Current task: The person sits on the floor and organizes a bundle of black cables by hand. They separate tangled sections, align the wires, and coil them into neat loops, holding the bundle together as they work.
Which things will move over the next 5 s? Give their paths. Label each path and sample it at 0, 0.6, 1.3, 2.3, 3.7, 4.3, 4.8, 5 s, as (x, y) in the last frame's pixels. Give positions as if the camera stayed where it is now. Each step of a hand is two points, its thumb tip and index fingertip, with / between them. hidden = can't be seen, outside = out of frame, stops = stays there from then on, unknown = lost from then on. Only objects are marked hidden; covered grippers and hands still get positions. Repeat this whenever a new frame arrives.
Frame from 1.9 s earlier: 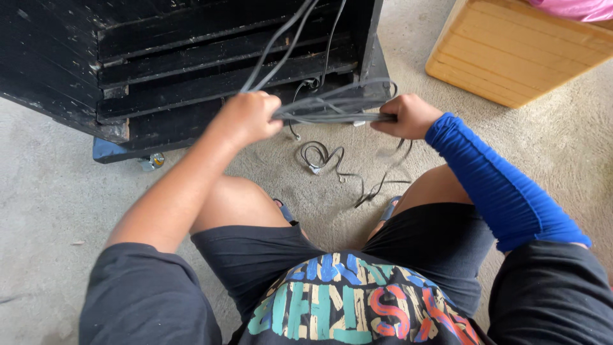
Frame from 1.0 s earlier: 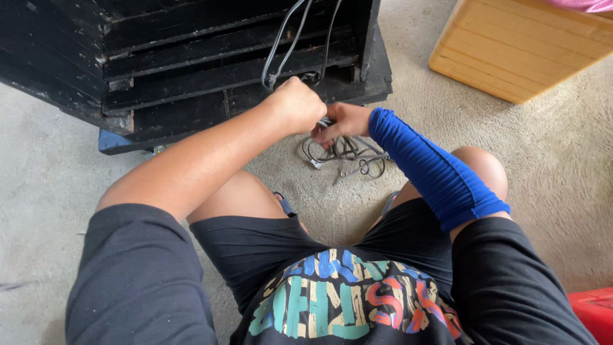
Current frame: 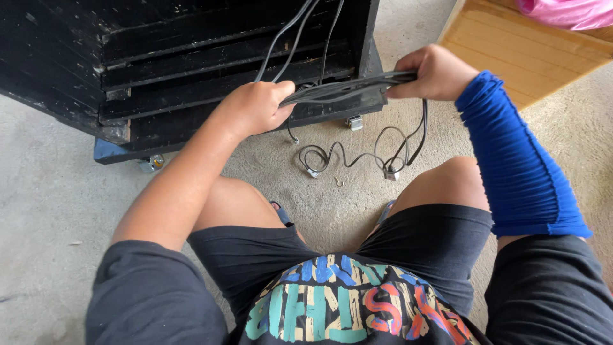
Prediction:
bundle of black power cables: (335, 89) (336, 130) (328, 144) (329, 126) (326, 122) (318, 94) (318, 75) (336, 83)
left hand: (292, 108)/(282, 100) (309, 136)/(286, 126) (304, 146)/(283, 133) (298, 148)/(275, 140) (297, 137)/(282, 137) (296, 82)/(287, 93) (297, 59)/(290, 73) (306, 106)/(292, 104)
right hand: (390, 97)/(397, 86) (376, 146)/(378, 139) (355, 162)/(374, 168) (369, 130)/(386, 117) (369, 123)/(368, 124) (430, 57)/(352, 81) (345, 105)/(352, 112) (381, 102)/(383, 104)

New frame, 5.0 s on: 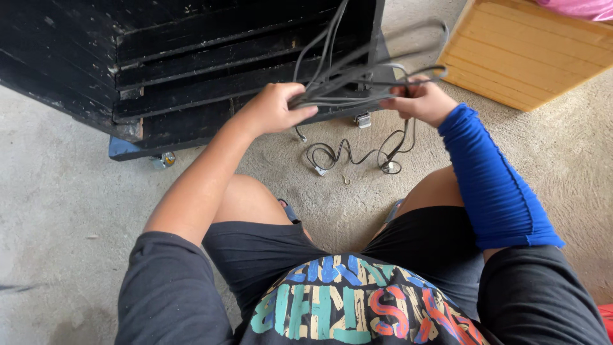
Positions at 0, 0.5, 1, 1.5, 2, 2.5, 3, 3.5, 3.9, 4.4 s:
bundle of black power cables: (345, 86) (346, 103) (346, 138) (316, 125) (319, 121) (332, 136) (332, 128) (359, 119) (337, 97) (362, 86)
left hand: (314, 109)/(301, 107) (318, 123)/(309, 116) (341, 149)/(328, 135) (291, 132)/(264, 122) (284, 126)/(260, 115) (307, 164)/(304, 163) (311, 140)/(289, 146) (365, 131)/(355, 133) (343, 92)/(339, 109) (363, 82)/(368, 75)
right hand: (390, 104)/(392, 106) (403, 120)/(400, 103) (337, 158)/(334, 150) (348, 135)/(357, 135) (354, 141)/(369, 147) (367, 129)/(378, 125) (366, 123)/(375, 119) (364, 127)/(371, 117) (372, 105)/(381, 118) (399, 53)/(379, 50)

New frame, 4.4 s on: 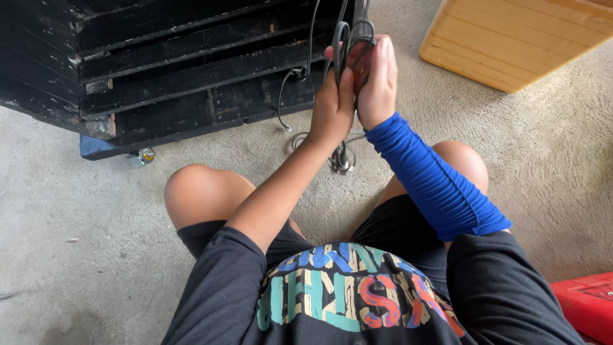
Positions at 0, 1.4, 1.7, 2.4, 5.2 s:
bundle of black power cables: (347, 77) (271, 106) (253, 93) (245, 62) (316, 46)
left hand: (348, 73)/(352, 64) (249, 51)/(250, 72) (203, 37)/(213, 52) outside/(164, 24) outside/(262, 9)
right hand: (382, 43)/(362, 39) (306, 124)/(306, 109) (309, 115)/(318, 121) (324, 125)/(316, 139) (495, 77)/(507, 50)

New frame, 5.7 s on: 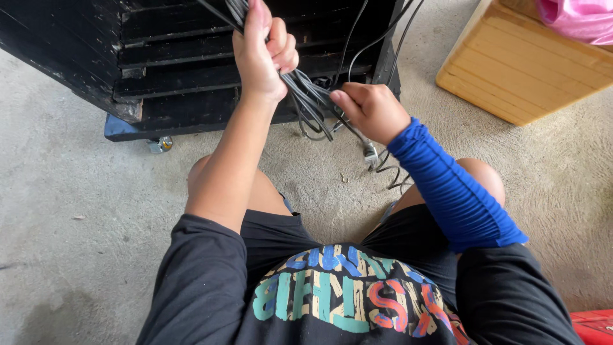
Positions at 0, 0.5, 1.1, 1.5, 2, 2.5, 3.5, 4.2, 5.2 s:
bundle of black power cables: (292, 81) (215, 57) (313, 70) (319, 74) (333, 80) (340, 95) (364, 99) (365, 87) (363, 97)
left hand: (251, 5)/(263, 43) outside/(149, 17) (325, 46)/(322, 51) (337, 59)/(330, 72) (361, 73)/(342, 93) (361, 107)/(348, 112) (362, 117)/(358, 116) (360, 108)/(369, 104) (376, 105)/(371, 106)
right hand: (335, 93)/(348, 102) (382, 134)/(391, 142) (331, 62)/(340, 52) (358, 57)/(378, 50) (383, 18)/(391, 11) (389, 64)/(413, 31) (404, 80)/(415, 81) (403, 58)/(421, 58) (394, 83)/(399, 83)

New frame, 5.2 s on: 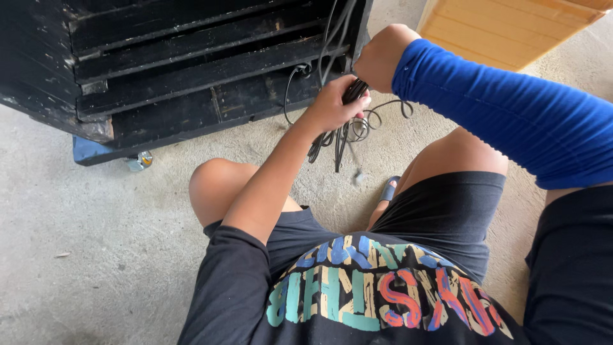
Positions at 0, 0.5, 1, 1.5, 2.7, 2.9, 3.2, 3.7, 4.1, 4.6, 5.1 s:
bundle of black power cables: (352, 93) (340, 86) (319, 80) (322, 75) (351, 96) (336, 81) (322, 83) (342, 120) (310, 73) (298, 73) (331, 80)
left hand: (367, 100)/(361, 102) (351, 79)/(341, 94) (311, 64)/(313, 98) (309, 70)/(325, 104) (339, 76)/(357, 113) (325, 69)/(338, 102) (301, 58)/(320, 88) (342, 89)/(331, 129) (299, 55)/(314, 91) (278, 47)/(302, 77) (316, 59)/(339, 58)
right hand: (382, 75)/(387, 74) (370, 60)/outside (366, 59)/(369, 76) (368, 64)/(347, 65) (358, 54)/(357, 66) (374, 49)/(363, 65) (361, 76)/(363, 79) (365, 98)/(364, 99) (378, 81)/(383, 102) (379, 104)/(365, 87) (332, 120)/(328, 83)

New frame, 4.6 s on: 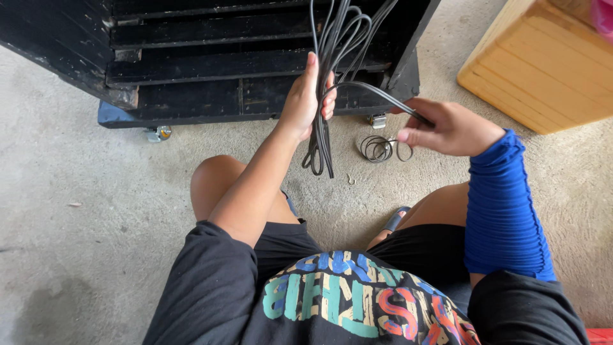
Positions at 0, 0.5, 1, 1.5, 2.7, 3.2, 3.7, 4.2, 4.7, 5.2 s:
bundle of black power cables: (324, 86) (357, 100) (406, 74) (381, 96) (372, 136) (365, 133) (389, 140) (378, 156) (363, 165) (362, 153)
left hand: (309, 56)/(328, 90) (344, 78)/(370, 79) (347, 79)/(354, 100) (328, 60)/(350, 67) (360, 74)/(349, 70) unknown
right hand: (400, 138)/(391, 114) (349, 141)/(354, 100) (396, 112)/(392, 109) (385, 131)/(381, 123) (377, 43)/(377, 58) (361, 65)/(369, 70) (392, 51)/(388, 69) (356, 113)/(356, 114) (333, 142)/(336, 141) (342, 138)/(347, 136)

